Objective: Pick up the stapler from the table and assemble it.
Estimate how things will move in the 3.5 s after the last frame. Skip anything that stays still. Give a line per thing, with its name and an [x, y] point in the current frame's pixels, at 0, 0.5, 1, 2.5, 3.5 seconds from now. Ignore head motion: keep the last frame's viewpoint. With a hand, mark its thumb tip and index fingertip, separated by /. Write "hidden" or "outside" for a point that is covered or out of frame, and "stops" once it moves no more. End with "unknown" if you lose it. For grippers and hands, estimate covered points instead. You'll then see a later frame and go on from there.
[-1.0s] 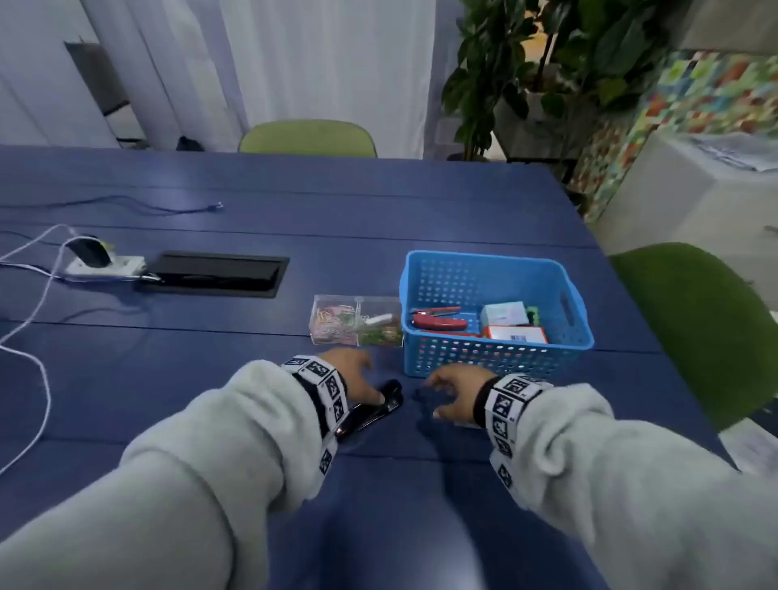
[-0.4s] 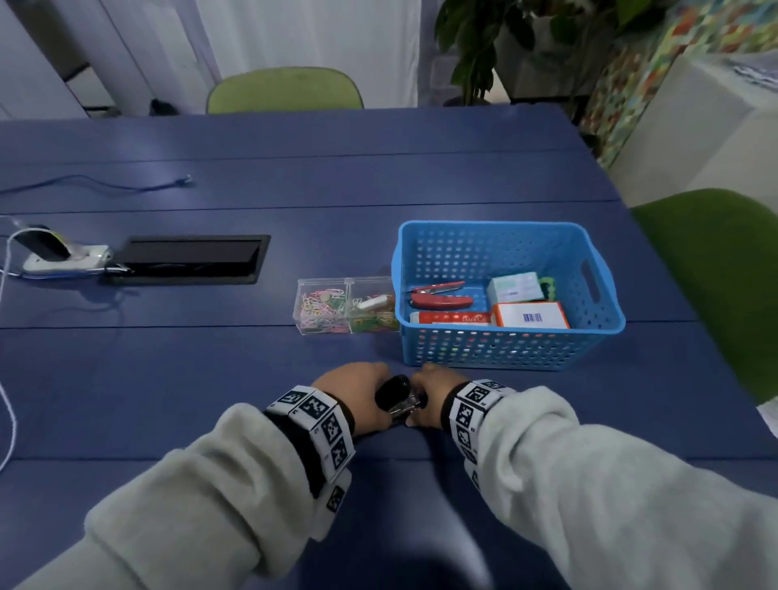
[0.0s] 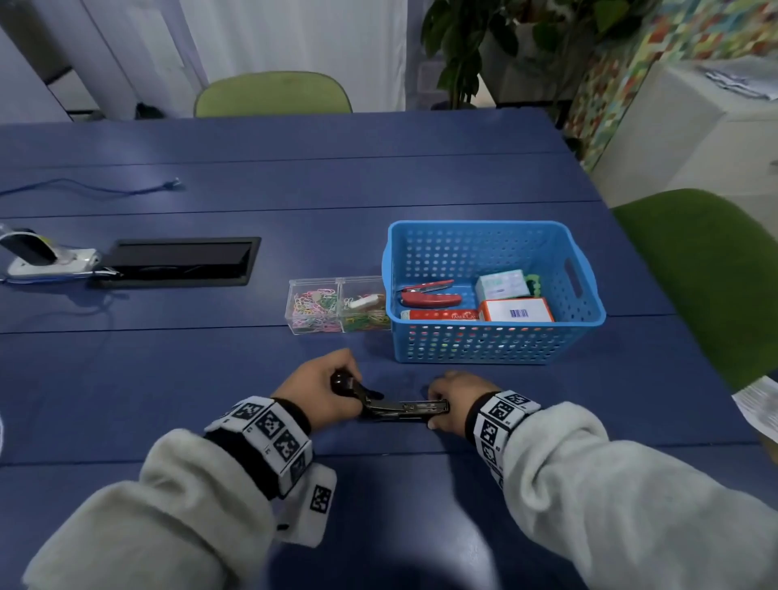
black stapler: [389, 405] [380, 409] [406, 411] [388, 411] [404, 387]
left hand: [359, 406]/[359, 387] [325, 419]/[323, 402] [364, 421]/[394, 395] [365, 421]/[390, 397] [377, 396]/[371, 375]
right hand: [428, 424]/[432, 402] [428, 424]/[431, 402] [469, 423]/[474, 392] [415, 411]/[418, 406] [433, 390]/[427, 383]

